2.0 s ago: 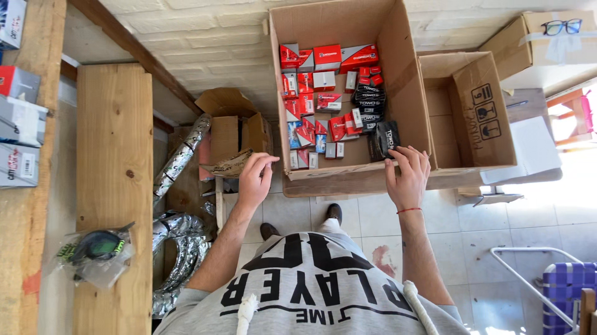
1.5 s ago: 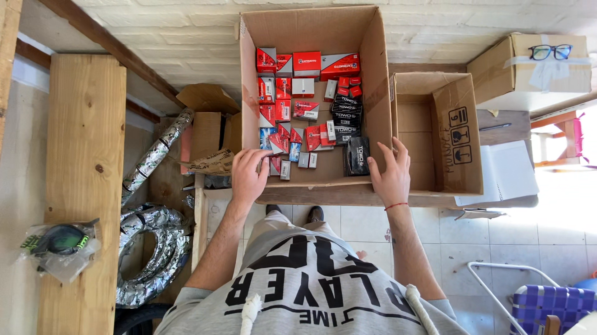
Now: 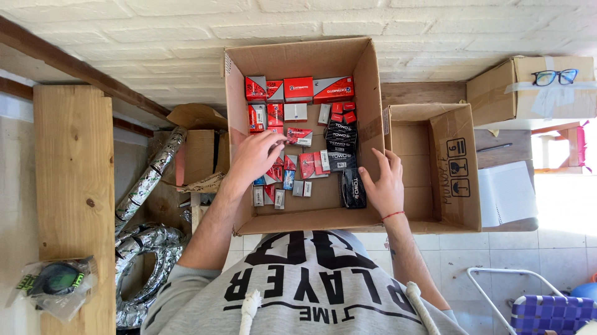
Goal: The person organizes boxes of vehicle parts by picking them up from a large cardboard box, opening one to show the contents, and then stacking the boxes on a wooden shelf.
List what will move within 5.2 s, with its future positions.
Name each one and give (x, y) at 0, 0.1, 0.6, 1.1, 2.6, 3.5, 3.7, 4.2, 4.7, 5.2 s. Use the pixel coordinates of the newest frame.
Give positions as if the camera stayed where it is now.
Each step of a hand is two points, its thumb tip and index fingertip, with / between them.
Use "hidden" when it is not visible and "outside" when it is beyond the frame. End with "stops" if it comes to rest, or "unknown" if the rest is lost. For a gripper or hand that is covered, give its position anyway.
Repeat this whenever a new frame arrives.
red and grey Catimoto parts box: (298, 89) (298, 89) (304, 88) (303, 103) (276, 185) (274, 189) (268, 187) (250, 199) (253, 195) (264, 182)
black rubber part: hidden hidden hidden hidden hidden (274, 195) (269, 190) (250, 198) (260, 195) (264, 187)
left hand: (281, 146)/(286, 141) (294, 137)/(296, 130) (293, 102)/(296, 80) (294, 115)/(297, 89) (260, 203)/(255, 185) (245, 183)/(236, 170) (243, 218)/(246, 179) (239, 210)/(233, 191) (253, 211)/(232, 176) (231, 190)/(235, 165)
right hand: (360, 170)/(373, 150) (359, 170)/(373, 149) (363, 170)/(373, 152) (362, 170)/(372, 152) (289, 188)/(288, 168) (289, 194)/(290, 161) (282, 191)/(282, 157) (253, 205)/(250, 163) (276, 201)/(260, 165) (294, 185)/(281, 160)

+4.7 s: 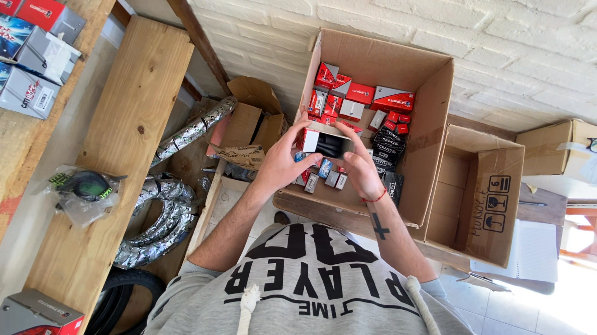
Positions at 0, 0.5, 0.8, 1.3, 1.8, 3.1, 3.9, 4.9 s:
red and grey Catimoto parts box: (324, 142) (333, 138) (338, 136) (338, 131) (345, 130) (347, 130) (339, 129) (329, 135)
black rubber part: (329, 145) (330, 143) (333, 140) (337, 137) (316, 105) (330, 119) (337, 132) (328, 143)
left hand: (321, 156)/(311, 120) (306, 132)/(314, 113) (310, 128)/(317, 111) (327, 138)/(333, 126) (307, 117)/(305, 105) (319, 130)/(320, 125) (300, 118)/(302, 114) (319, 144)/(316, 127)
right hand: (344, 154)/(336, 121) (356, 152)/(350, 127) (351, 152)/(351, 126) (343, 147)/(352, 120) (354, 138)/(363, 116) (350, 140)/(361, 117) (354, 140)/(355, 116) (338, 150)/(339, 127)

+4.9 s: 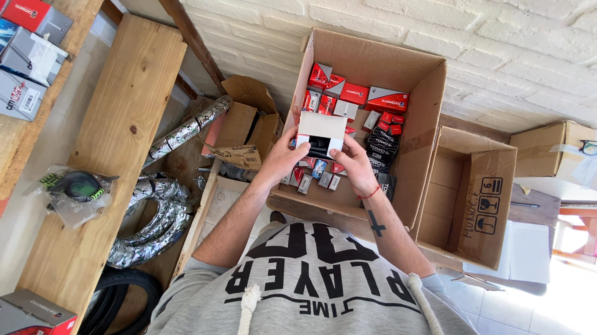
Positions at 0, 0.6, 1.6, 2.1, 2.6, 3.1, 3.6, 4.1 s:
red and grey Catimoto parts box: (320, 138) (319, 136) (295, 157) (290, 156) (298, 152) (289, 135) (271, 160) (180, 166)
left hand: (309, 146)/(307, 129) (305, 143)/(305, 129) (282, 148)/(293, 141) (286, 176)/(294, 148) (295, 165)/(300, 136) (292, 162)/(272, 120) (273, 186)/(255, 144) (178, 191)/(156, 148)
right hand: (329, 153)/(330, 129) (319, 161)/(331, 128) (306, 161)/(313, 127) (307, 151)/(314, 126) (301, 147)/(313, 127) (314, 156)/(319, 120) (281, 187)/(283, 140) (199, 192)/(187, 158)

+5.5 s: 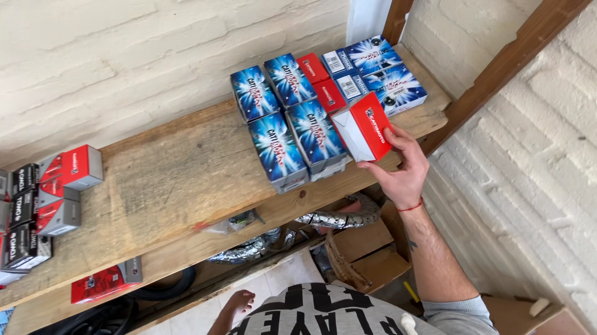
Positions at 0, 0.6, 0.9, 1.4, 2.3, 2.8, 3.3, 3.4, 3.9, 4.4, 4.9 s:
red and grey Catimoto parts box: (364, 128) (338, 74) (315, 49) (307, 61) (313, 54) stops
red and grey Catimoto parts box: (82, 167) (82, 167) (82, 167) (82, 167) (82, 167) (82, 167) (82, 167) (82, 167) (82, 169) (167, 273) (261, 260)
left hand: (257, 292)/(257, 295) (277, 266)/(278, 269) (273, 264)/(274, 267) (274, 258)/(276, 260) (247, 319)/(247, 321) outside outside outside outside (177, 284)/(194, 288) (254, 257)/(256, 236)
right hand: (364, 167)/(389, 135) (337, 100)/(356, 77) (311, 70)/(328, 50) (321, 70)/(319, 62) (285, 259)/(276, 257) (147, 292)/(142, 295) (69, 221)/(61, 203) (72, 205)/(54, 171) (87, 196)/(59, 154) (171, 304)/(151, 259) (279, 288)/(270, 255)

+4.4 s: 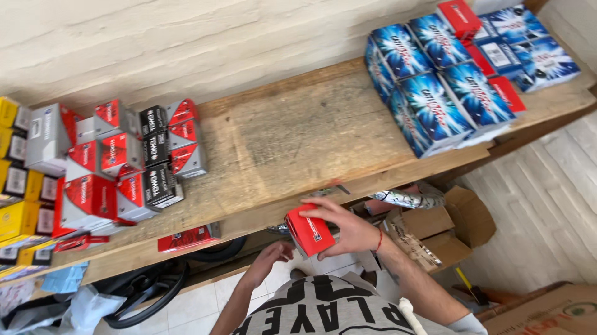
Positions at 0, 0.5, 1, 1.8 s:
red and grey Catimoto parts box: (310, 230) (394, 228) (456, 213) (513, 135)
left hand: (282, 244)/(293, 251) (391, 223)/(386, 203) (455, 236)/(448, 186) (398, 205)/(399, 200)
right hand: (318, 260)/(301, 214) (419, 255)/(417, 222) (471, 235)/(482, 204) (535, 166)/(556, 139)

